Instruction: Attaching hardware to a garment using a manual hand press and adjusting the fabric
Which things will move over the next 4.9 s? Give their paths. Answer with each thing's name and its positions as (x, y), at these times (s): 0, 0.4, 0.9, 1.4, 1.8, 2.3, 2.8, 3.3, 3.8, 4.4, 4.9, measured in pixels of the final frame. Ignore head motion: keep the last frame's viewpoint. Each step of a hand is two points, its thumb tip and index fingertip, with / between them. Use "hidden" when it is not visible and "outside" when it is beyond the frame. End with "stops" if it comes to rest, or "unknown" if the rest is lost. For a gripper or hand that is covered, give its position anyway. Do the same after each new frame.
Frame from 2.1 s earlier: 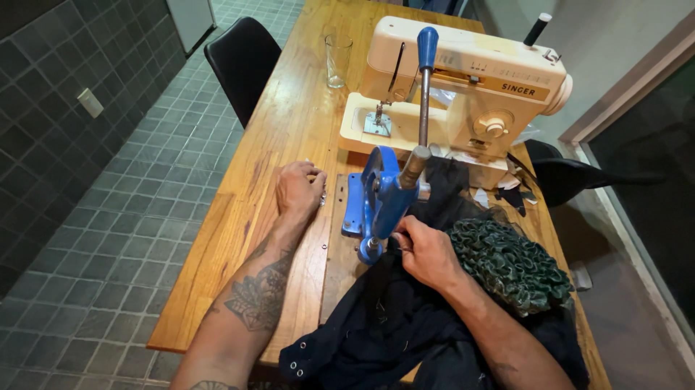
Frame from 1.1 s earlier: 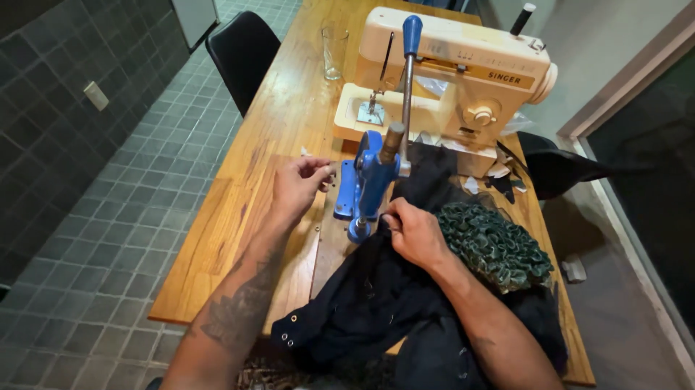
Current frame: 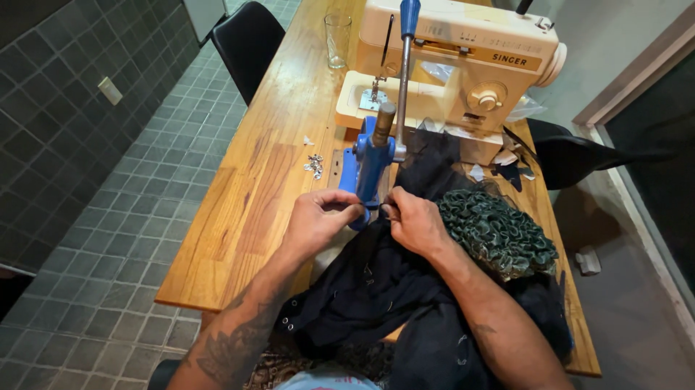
black garment: (382, 287) (383, 289) (388, 281) (399, 292) (397, 288) (388, 293) (382, 289) (370, 284) (367, 287) (377, 298) (381, 302)
left hand: (363, 212)/(361, 203) (361, 213)/(360, 200) (351, 210)/(350, 191) (387, 262)/(373, 231) (367, 249)/(365, 239) (358, 247)/(360, 241) (322, 251)/(325, 239) (303, 229)/(306, 217) (303, 239)/(307, 222) (322, 253)/(328, 233) (366, 256)/(368, 247)
right hand: (387, 209)/(390, 203) (388, 209)/(392, 203) (395, 204)/(395, 200) (388, 234)/(393, 235) (400, 229)/(400, 230) (394, 246)/(394, 242) (402, 236)/(402, 247) (402, 233)/(405, 239) (394, 239)/(398, 239) (382, 256)/(388, 248) (370, 257)/(377, 247)

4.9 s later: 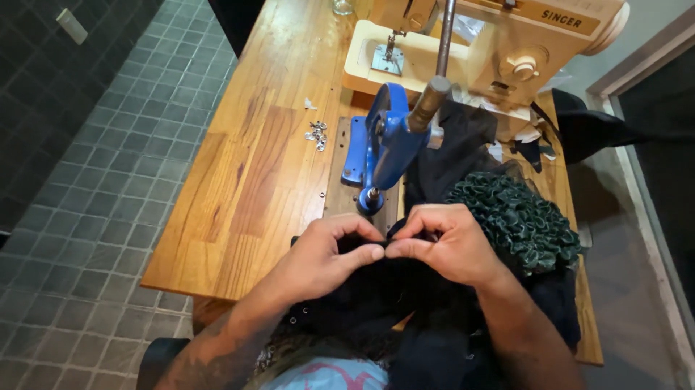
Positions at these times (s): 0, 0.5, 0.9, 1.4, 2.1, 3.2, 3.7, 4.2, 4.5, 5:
black garment: (396, 303) (379, 278) (373, 275) (371, 273) (368, 274) (379, 275) stops
left hand: (382, 251)/(383, 240) (372, 202)/(368, 201) (370, 194)/(371, 195) (375, 194)/(371, 195) (374, 193)/(368, 196) (366, 190)/(361, 195) (369, 189)/(360, 195) (366, 193)/(380, 185) stops
right hand: (384, 251)/(393, 241) (382, 198)/(394, 199) (378, 194)/(392, 199) (381, 191)/(390, 193) (380, 191)/(392, 193) (381, 197)/(383, 194) (379, 193)/(391, 202) (380, 200)/(388, 203) (381, 201)/(388, 202) (384, 198)/(390, 195)

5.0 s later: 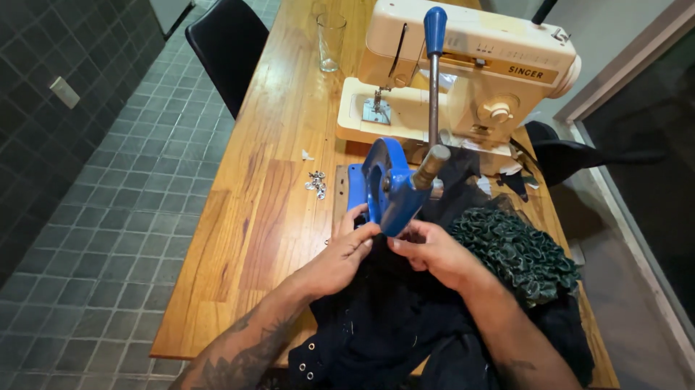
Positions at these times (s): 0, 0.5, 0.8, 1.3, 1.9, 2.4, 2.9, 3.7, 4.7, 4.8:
black garment: (391, 323) (389, 324) (381, 329) (378, 326) (377, 326) (374, 324) (372, 322) (376, 328) stops
small metal scissors: hidden (413, 247) (405, 281) (408, 265) (412, 259) (410, 256) (408, 252) (395, 267) (398, 276) (401, 276)
right hand: (388, 244)/(394, 239) (428, 258)/(411, 241) (415, 301)/(399, 280) (417, 266)/(396, 257) (420, 249)/(397, 246) (416, 248)/(394, 247) (415, 244)/(392, 245) (396, 284)/(391, 259) (403, 280)/(385, 269) (408, 278)/(389, 267)

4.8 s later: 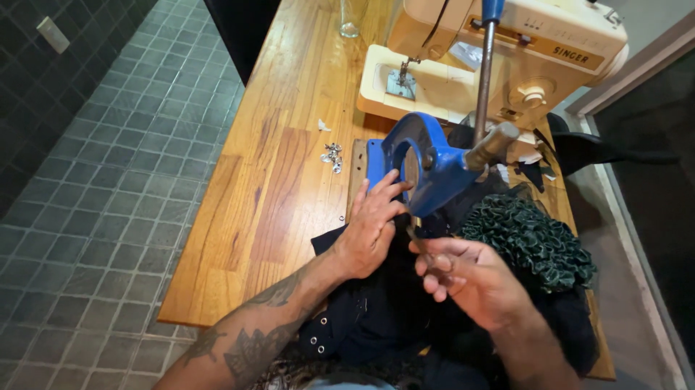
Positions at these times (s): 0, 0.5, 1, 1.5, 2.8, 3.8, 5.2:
black garment: (393, 309) (395, 308) (396, 307) (395, 307) (397, 309) (398, 312) (409, 310)
press lever with blue grip: (485, 60) (485, 60) (485, 60) (485, 60) (485, 60) (485, 60) (497, 47)
small metal scissors: (427, 258) (439, 243) (437, 238) (438, 237) (428, 248) (422, 253) (447, 262)
right hand: (436, 261)/(413, 248) (450, 233)/(422, 230) (448, 226)/(420, 229) (448, 225)/(421, 226) (433, 255)/(417, 235) (425, 269)/(417, 244) outside/(485, 13)

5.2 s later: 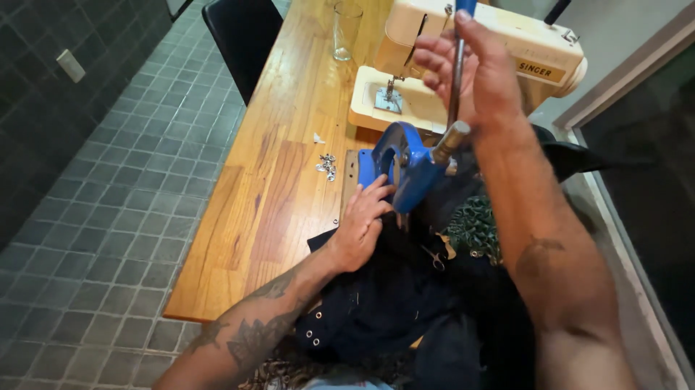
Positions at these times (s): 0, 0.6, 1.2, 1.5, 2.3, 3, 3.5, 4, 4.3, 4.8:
press lever with blue grip: (458, 60) (543, 134) (542, 156) (547, 155) (534, 165) (534, 168) (529, 196) (517, 235) (517, 231) (523, 242)
left hand: (377, 217)/(394, 217) (377, 219)/(396, 216) (369, 208)/(386, 206) (375, 213)/(377, 216) (392, 222)/(388, 213) (389, 218)/(389, 210) (392, 241)/(385, 216) (393, 238)/(382, 211) stops
right hand: (458, 13)/(444, 32) (684, 101)/(607, 88) outside/(604, 139) outside/(607, 141) outside/(591, 160) (675, 163)/(601, 161) (633, 217)/(575, 232) (598, 331)/(536, 302) (603, 340)/(533, 302) (626, 356)/(548, 302)

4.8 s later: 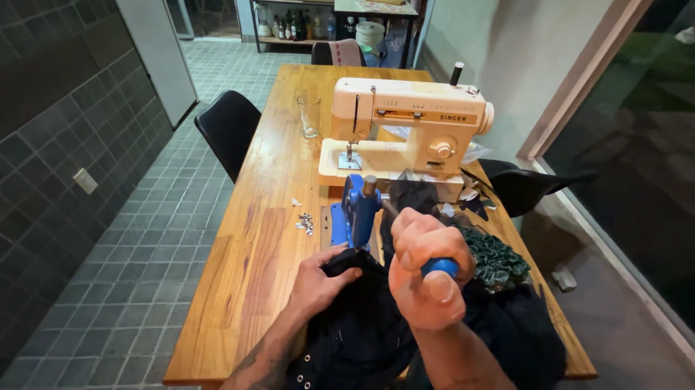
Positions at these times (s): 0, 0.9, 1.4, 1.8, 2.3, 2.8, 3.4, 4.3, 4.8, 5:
black garment: (364, 327) (373, 329) (370, 322) (373, 321) (376, 317) (374, 327) (373, 326) (370, 322) stops
press lever with blue grip: (418, 238) (382, 123) (378, 134) stops
small metal eyelet: hidden hidden (357, 252) (356, 254) (369, 259) hidden hidden hidden hidden hidden
left hand: (357, 271)/(351, 249) (357, 270)/(353, 256) (360, 270)/(354, 249) (359, 272)/(354, 251) (331, 280)/(325, 276) (316, 288)/(314, 297) (301, 314)/(294, 301) (286, 293)/(283, 286) (263, 276)/(272, 291) (265, 280)/(269, 297)
right hand: (435, 277)/(410, 265) (375, 116)/(366, 109) (369, 236)/(362, 221) (368, 266)/(369, 257) (381, 256)/(378, 254) (373, 279)/(372, 274) (377, 268)/(378, 266) (380, 263)/(381, 260) (381, 263)/(381, 264) (378, 256)/(378, 260)

